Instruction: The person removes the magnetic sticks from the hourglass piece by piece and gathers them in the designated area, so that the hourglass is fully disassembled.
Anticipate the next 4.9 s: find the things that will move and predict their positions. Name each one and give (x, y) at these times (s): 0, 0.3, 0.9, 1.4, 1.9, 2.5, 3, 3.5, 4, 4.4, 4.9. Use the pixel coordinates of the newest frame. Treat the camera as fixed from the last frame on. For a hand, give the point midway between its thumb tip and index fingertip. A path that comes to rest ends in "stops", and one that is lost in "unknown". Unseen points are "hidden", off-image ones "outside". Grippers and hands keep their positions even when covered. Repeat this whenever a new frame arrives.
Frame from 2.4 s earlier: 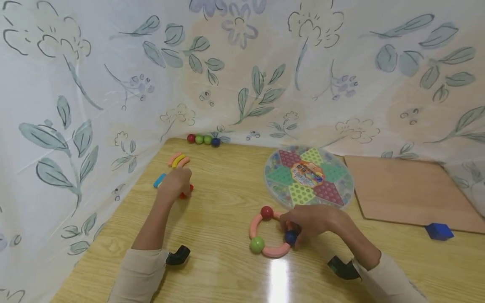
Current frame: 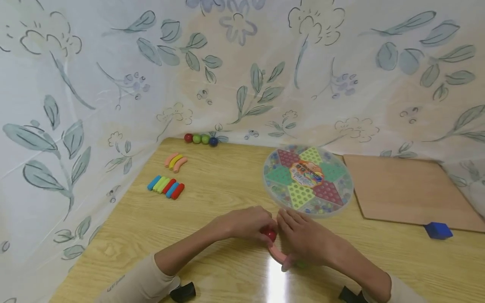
red magnetic ball: (271, 235) (268, 237) (263, 235) (262, 235) hidden hidden (268, 238) (250, 199) (224, 150) (225, 143) (224, 143)
left hand: (273, 244) (271, 246) (270, 241) (268, 243) (275, 249) (278, 249) (273, 247) (258, 200) (228, 150) (227, 143) (228, 141)
right hand: (281, 244) (282, 245) (282, 239) (286, 231) (315, 269) (299, 267) (295, 263) (296, 261) stops

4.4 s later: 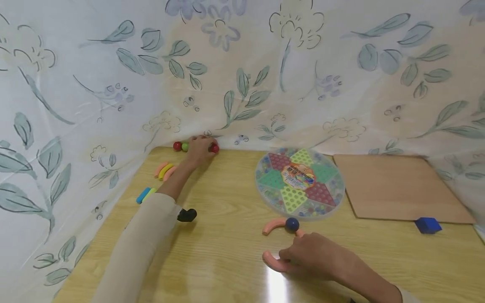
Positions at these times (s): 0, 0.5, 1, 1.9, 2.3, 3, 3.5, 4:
green magnetic ball: hidden hidden (299, 260) (308, 261) stops
pink curved magnetic stick: (274, 224) (274, 224) (274, 224) (268, 232) (258, 219) (212, 181) (176, 172) (174, 172)
pink curved magnetic stick: (300, 233) (300, 233) (302, 238) (305, 249) stops
pink curved magnetic stick: (274, 263) (274, 263) (278, 267) (290, 274) stops
left hand: (216, 149) (218, 147) (266, 208) (271, 237) (260, 222) (212, 182) (176, 174) (172, 176)
right hand: (290, 265) (292, 264) (295, 238) (289, 235) (288, 234) (287, 236) (287, 235) (287, 232)

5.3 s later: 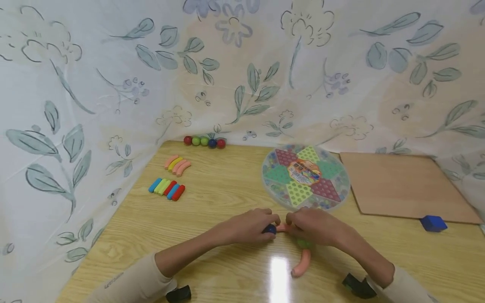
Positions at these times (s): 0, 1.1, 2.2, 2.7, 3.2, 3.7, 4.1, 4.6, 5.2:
dark blue magnetic ball: (270, 230) (251, 202) (230, 145) stops
green magnetic ball: (304, 243) hidden (304, 238) (303, 237) (296, 229) stops
pink curved magnetic stick: (285, 228) (284, 229) (284, 228) (285, 228) (278, 233) (279, 228) (275, 226) (239, 182) (194, 170)
pink curved magnetic stick: (303, 263) (305, 263) (306, 262) (306, 262) (314, 252) stops
left hand: (278, 233) (260, 207) (231, 146) (236, 145) (268, 221) (277, 234) (275, 228) (238, 186) (194, 171)
right hand: (290, 233) (298, 238) (301, 244) (299, 243) (294, 234) stops

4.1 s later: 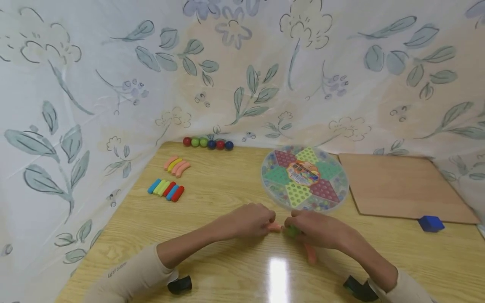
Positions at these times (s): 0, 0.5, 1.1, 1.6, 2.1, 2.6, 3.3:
green magnetic ball: (292, 231) (293, 231) (293, 231) (293, 229) (292, 227) (266, 202) hidden
pink curved magnetic stick: (274, 227) (238, 182) (193, 171) (189, 167) (186, 170) stops
pink curved magnetic stick: (311, 253) (311, 255) (311, 254) (310, 253) (301, 254) (253, 211) hidden
left hand: (274, 229) (237, 187) (193, 172) (188, 169) (220, 183) (262, 218) unknown
right hand: (293, 239) (294, 238) (293, 238) (291, 235) (289, 233) (267, 205) unknown

